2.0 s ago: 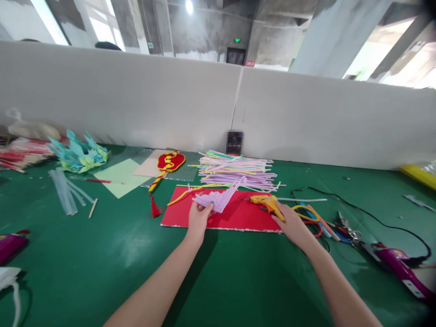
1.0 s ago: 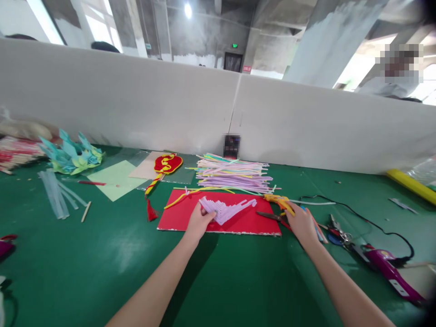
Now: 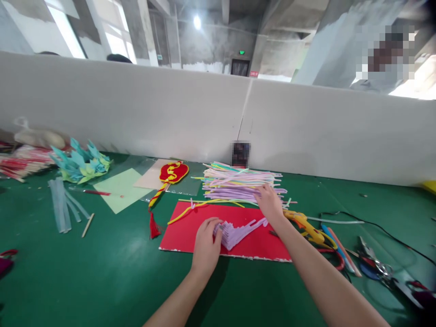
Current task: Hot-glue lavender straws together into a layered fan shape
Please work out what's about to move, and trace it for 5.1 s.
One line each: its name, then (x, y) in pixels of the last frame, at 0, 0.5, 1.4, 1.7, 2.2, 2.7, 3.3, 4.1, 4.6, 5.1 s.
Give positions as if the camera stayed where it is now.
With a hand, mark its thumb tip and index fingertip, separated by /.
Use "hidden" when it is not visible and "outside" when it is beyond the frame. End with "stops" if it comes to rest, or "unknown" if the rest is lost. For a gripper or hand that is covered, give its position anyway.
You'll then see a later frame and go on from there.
single lavender straw: hidden hidden (231, 230) (216, 223) (218, 224) (239, 233) (244, 236) (293, 220) (297, 221) (298, 223)
red-handled scissors: (330, 255) (330, 255) (330, 255) (330, 255) (332, 256) (326, 268) stops
left hand: (219, 228)/(224, 222) (218, 229)/(220, 218) (229, 233)/(232, 225) (218, 221)/(224, 220) (218, 220)/(223, 217) (229, 230)/(238, 233) (237, 237)/(232, 236) (228, 244)/(240, 233) (232, 254)/(238, 226) (231, 247)/(240, 224)
right hand: (257, 193)/(254, 191) (262, 184)/(259, 185) (251, 229)/(243, 228) (268, 223)/(268, 224) (280, 232)/(291, 258) (256, 234)/(250, 236) (253, 236)/(250, 237) (281, 215)/(280, 215) (291, 218)/(288, 218) (291, 218)/(289, 219)

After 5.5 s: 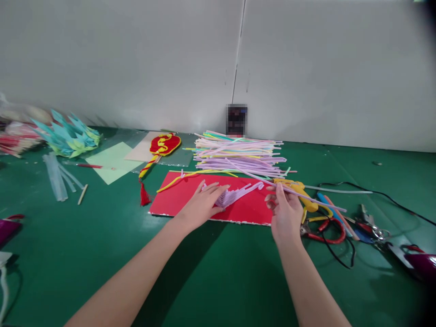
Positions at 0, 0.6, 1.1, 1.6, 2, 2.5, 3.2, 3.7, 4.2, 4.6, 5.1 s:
single lavender straw: (286, 189) (272, 189) (246, 195) (243, 198) (240, 200) (238, 199) (243, 201) stops
left hand: (222, 208)/(230, 190) (219, 200)/(223, 196) (220, 204)/(224, 200) (220, 207)/(223, 206) (221, 209)/(224, 209) (225, 221)/(231, 222) (214, 202)/(214, 203) stops
right hand: (279, 184)/(277, 186) (269, 185)/(266, 187) (248, 191)/(249, 196) (244, 194)/(244, 200) (235, 198)/(238, 205) (231, 202)/(235, 208) (245, 193)/(246, 202) (239, 196)/(242, 200) (235, 197)/(241, 206) (234, 200)/(239, 209) (234, 200)/(237, 201)

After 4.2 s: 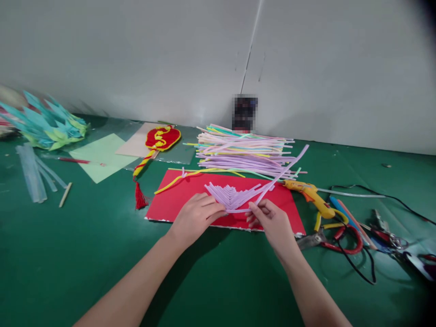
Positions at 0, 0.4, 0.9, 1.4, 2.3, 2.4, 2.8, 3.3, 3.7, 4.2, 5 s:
single lavender straw: (255, 205) (253, 206) (255, 204) (254, 204) (224, 206) (226, 205) (250, 200) (251, 200) (250, 203) (257, 208) (254, 209)
left hand: (225, 211)/(225, 211) (224, 208)/(222, 208) (226, 210)/(226, 209) (230, 215)/(231, 212) (238, 219)/(235, 224) (235, 215)/(235, 222) (238, 223)/(240, 215) (236, 223)/(239, 217) (238, 226)/(238, 223) (236, 216)/(233, 211) (238, 220)/(233, 221)
right hand: (249, 203)/(253, 212) (246, 206)/(251, 215) (247, 206)/(248, 206) (246, 204)/(244, 214) (233, 225)/(232, 237) (234, 223)/(232, 233) (245, 211)/(241, 214) (246, 210)/(240, 214) (242, 213)/(237, 215) (244, 209)/(244, 216) (242, 213)/(241, 219)

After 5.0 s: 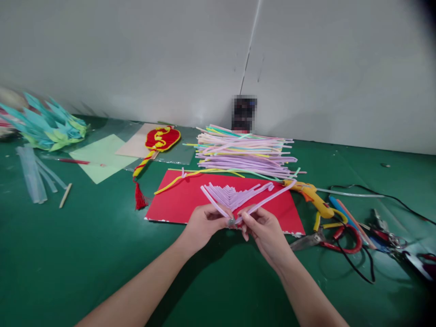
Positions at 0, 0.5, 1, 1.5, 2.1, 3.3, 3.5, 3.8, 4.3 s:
single lavender straw: (253, 209) (254, 210) (250, 207) (254, 205) (249, 201) stops
left hand: (237, 220)/(232, 221) (238, 223)/(233, 225) (241, 232)/(239, 233) (231, 213)/(229, 215) (226, 210)/(229, 207) (208, 194)/(205, 190) (210, 193)/(207, 185) (212, 193)/(212, 187) (210, 192)/(208, 188)
right hand: (241, 213)/(240, 219) (240, 215)/(240, 224) (237, 221)/(242, 226) (236, 217)/(236, 215) (232, 217)/(236, 223) stops

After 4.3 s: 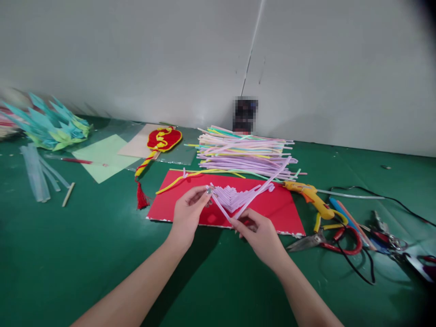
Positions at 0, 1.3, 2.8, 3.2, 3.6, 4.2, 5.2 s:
single lavender straw: (249, 201) (259, 207) (254, 205) (249, 204) (251, 202) stops
left hand: (212, 192)/(209, 188) (235, 214)/(232, 224) (233, 218)/(227, 232) (227, 212)/(229, 212) (234, 223)/(236, 218) (232, 218)/(231, 220) (231, 222)/(238, 208)
right hand: (232, 219)/(234, 224) (244, 211)/(242, 216) (259, 199)/(258, 204) (252, 199)/(252, 204) (256, 198)/(255, 201) (261, 200)/(261, 203) (255, 199)/(258, 205)

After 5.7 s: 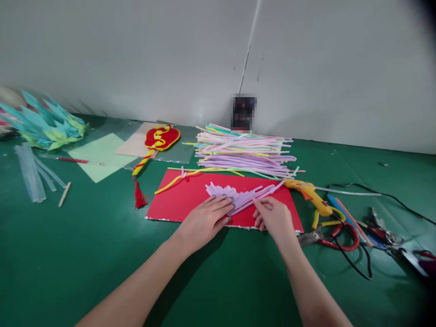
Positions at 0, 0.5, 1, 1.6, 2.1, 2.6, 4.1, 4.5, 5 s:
single lavender straw: (251, 203) (250, 200) (250, 200) (248, 201) (260, 195) stops
left hand: (229, 219)/(236, 208) (228, 219)/(236, 207) (227, 216)/(236, 207) (227, 216)/(236, 207) (224, 214)/(234, 205) (205, 195)/(210, 189) (211, 200)/(212, 190) (210, 200)/(210, 189) (210, 199)/(211, 193)
right hand: (251, 198)/(255, 205) (249, 205)/(246, 203) (248, 205)/(246, 202) (247, 205)/(244, 199) (236, 209)/(232, 203) (234, 211)/(231, 205) stops

